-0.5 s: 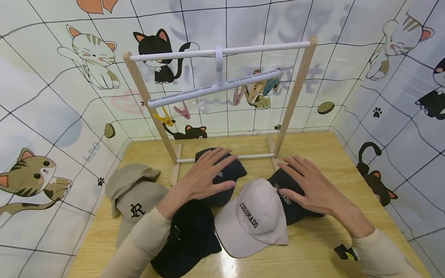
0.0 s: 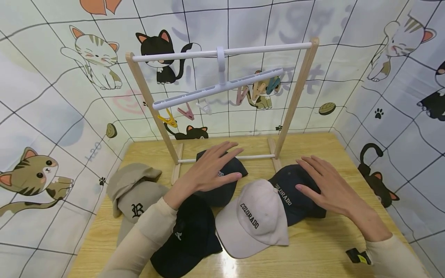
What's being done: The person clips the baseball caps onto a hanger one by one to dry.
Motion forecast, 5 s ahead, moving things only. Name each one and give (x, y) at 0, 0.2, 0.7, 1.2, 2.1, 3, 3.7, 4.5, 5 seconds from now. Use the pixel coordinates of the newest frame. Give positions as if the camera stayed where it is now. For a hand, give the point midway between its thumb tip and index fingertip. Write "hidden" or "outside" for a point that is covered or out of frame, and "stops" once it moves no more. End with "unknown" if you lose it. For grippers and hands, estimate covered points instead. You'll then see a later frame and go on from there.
navy Colorado baseball cap: (295, 195) (295, 195) (295, 195) (295, 195) (295, 195) (295, 195) (304, 197) (307, 199) (311, 197)
left hand: (244, 162) (247, 159) (259, 153) (267, 147) (272, 124) (274, 107) (273, 94) (279, 93) (286, 94)
right hand: (299, 174) (305, 173) (317, 170) (321, 170) (317, 175) (319, 177) (319, 177) (318, 183) (319, 176)

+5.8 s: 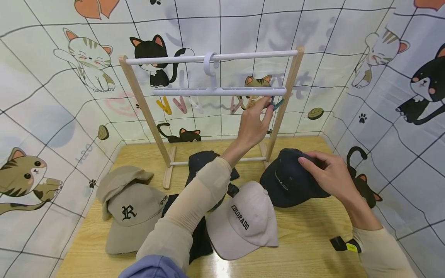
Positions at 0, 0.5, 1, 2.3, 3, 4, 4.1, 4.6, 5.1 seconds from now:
navy Colorado baseball cap: (291, 178) (278, 166) (269, 160) (258, 151) (257, 149) (261, 148) (261, 148) stops
white hanger with colored clips: (216, 91) (215, 91) (208, 92) (201, 92) stops
left hand: (275, 100) (277, 104) (275, 105) (262, 110) stops
right hand: (302, 159) (287, 145) (276, 139) (262, 129) (263, 125) (264, 123) stops

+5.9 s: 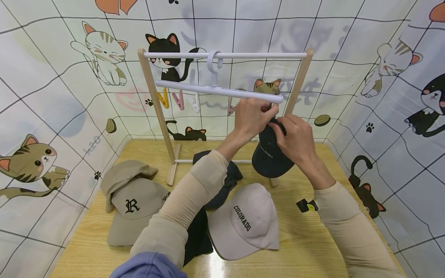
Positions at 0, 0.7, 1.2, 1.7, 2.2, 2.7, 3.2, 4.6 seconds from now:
navy Colorado baseball cap: (272, 152) (268, 152) (266, 150) (265, 148) (263, 146) (259, 148) (257, 151) (257, 151)
left hand: (272, 112) (275, 112) (274, 111) (274, 108) (270, 114) (266, 116) (261, 120) (256, 178)
right hand: (276, 124) (275, 124) (273, 124) (271, 126) (272, 131) (274, 140) (275, 149) (266, 156)

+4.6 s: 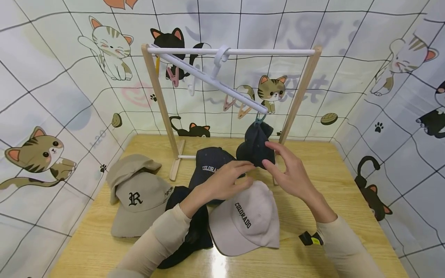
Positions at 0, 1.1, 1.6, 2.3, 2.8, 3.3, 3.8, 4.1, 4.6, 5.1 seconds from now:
white hanger with colored clips: (212, 81) (212, 81) (212, 81) (212, 81) (217, 81) (222, 82) (228, 86) (226, 87) (224, 87) (228, 85)
left hand: (257, 175) (275, 197) (273, 194) (269, 195) (269, 196) (270, 198) (270, 193) (268, 193) (264, 191) (261, 190)
right hand: (268, 154) (263, 133) (254, 123) (249, 115) (254, 111) (259, 106) (262, 103) (258, 105) (253, 109) (254, 108)

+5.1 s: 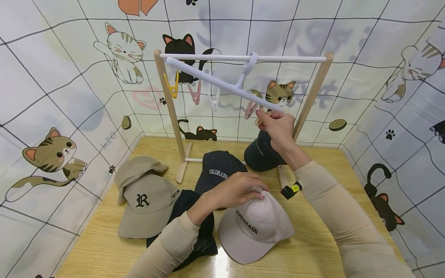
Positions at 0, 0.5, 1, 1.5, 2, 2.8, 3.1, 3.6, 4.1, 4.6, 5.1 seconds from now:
pale pink Colorado baseball cap: (255, 225) (255, 218) (257, 212) (256, 205) (260, 189) (264, 174) (261, 171) (258, 167) (259, 166) stops
white hanger with colored clips: (237, 90) (240, 89) (247, 90) (244, 91) (241, 92) (233, 94) (230, 94) stops
left hand: (269, 196) (268, 188) (267, 183) (262, 179) (264, 166) (263, 147) (261, 144) (255, 135) (255, 132) (254, 129) (254, 128)
right hand: (263, 113) (267, 112) (272, 113) (272, 113) (271, 113) (268, 112) (266, 114) (263, 114) stops

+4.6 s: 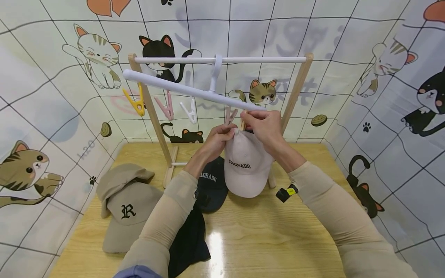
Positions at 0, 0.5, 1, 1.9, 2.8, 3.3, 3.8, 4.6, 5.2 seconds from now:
pale pink Colorado baseball cap: (248, 164) (249, 163) (249, 161) (249, 159) (247, 159) (248, 158) (253, 153) (253, 149) (253, 149)
white hanger with colored clips: (211, 96) (212, 96) (212, 96) (211, 97) (209, 96) (210, 96) (217, 94) (228, 88) (228, 88)
left hand: (240, 129) (239, 128) (239, 127) (242, 125) (242, 122) (243, 120) (240, 122) (222, 134) (214, 141)
right hand: (245, 113) (245, 113) (245, 113) (247, 113) (246, 115) (250, 113) (254, 114) (259, 114) (266, 121)

